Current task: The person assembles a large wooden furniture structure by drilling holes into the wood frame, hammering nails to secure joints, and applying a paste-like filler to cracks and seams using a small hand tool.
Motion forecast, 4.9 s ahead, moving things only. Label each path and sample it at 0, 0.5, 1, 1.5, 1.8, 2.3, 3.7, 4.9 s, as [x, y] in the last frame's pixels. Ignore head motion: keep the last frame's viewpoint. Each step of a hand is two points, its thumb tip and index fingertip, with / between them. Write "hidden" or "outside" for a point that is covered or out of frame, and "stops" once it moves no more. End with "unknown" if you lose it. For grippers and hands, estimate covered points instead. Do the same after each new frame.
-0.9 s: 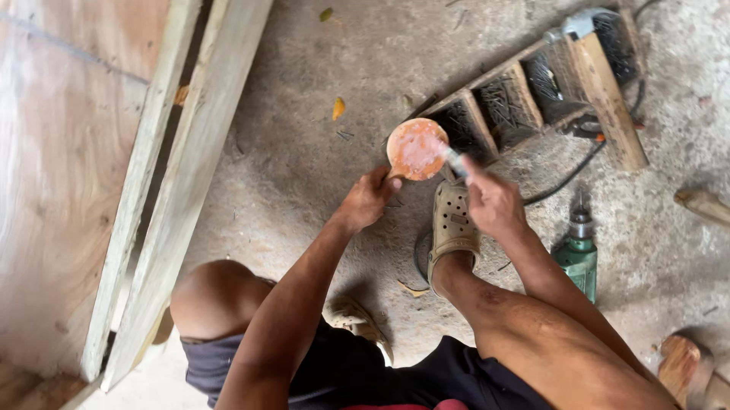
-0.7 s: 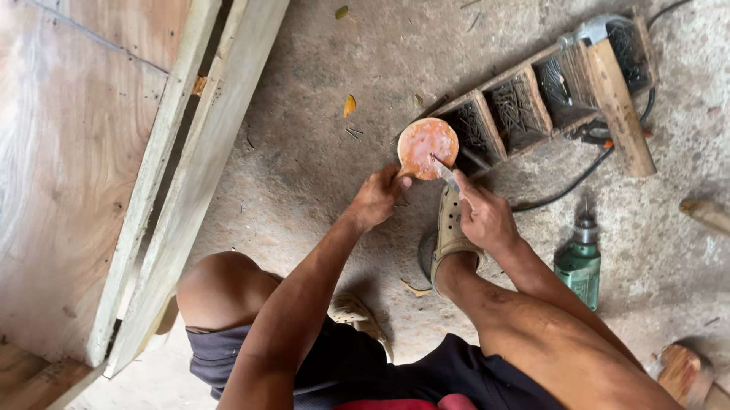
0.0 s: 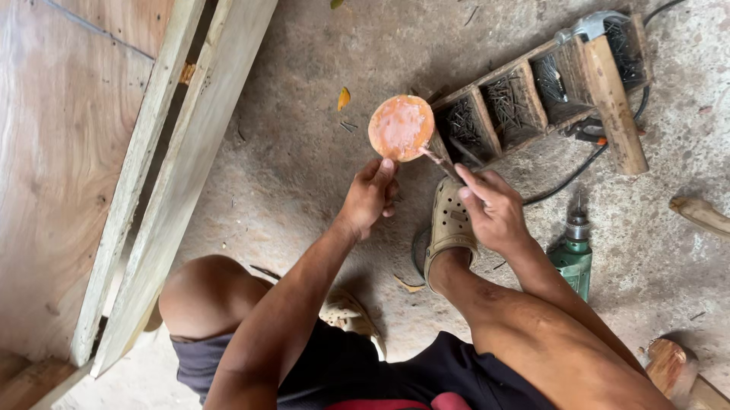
round orange scoop with pink filler: [401, 129] [394, 133] [388, 143] [373, 131] [362, 117] [369, 112] [61, 325] outside
small putty knife: [445, 166] [427, 165] [418, 159] [443, 185] [446, 164] [430, 162] hidden outside
left hand: [390, 163]/[396, 180] [381, 162]/[390, 176] [385, 171]/[404, 188] [373, 162]/[389, 178] [368, 170]/[364, 171] [375, 159]/[369, 160] [75, 326]/[78, 311] outside
right hand: [461, 191]/[460, 167] [446, 193]/[440, 162] [444, 186]/[431, 169] [467, 211]/[458, 192] [472, 189]/[463, 164] [455, 184]/[447, 158] unknown

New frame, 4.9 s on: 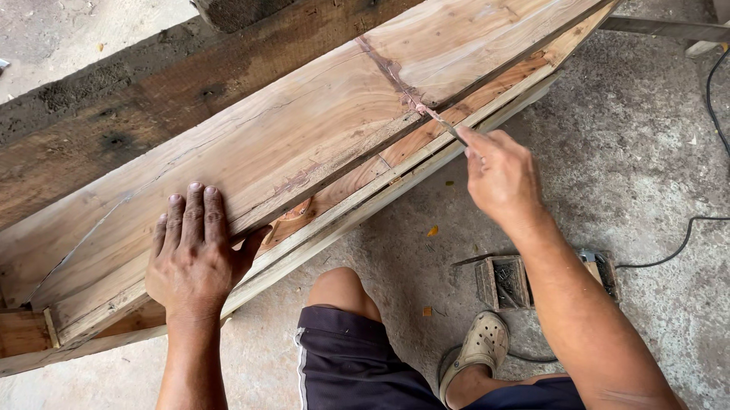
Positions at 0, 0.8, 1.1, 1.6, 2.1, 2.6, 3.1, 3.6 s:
small putty knife: [445, 124] [433, 126] [450, 128] [435, 124] [429, 121] [454, 123] [437, 135] [434, 130]
right hand: [467, 152]/[461, 131] [466, 154]/[451, 136] [472, 141]/[464, 125] [468, 153]/[451, 135] [456, 156]/[447, 139] [471, 152]/[466, 134] [437, 164]/[441, 142] [448, 162]/[446, 140]

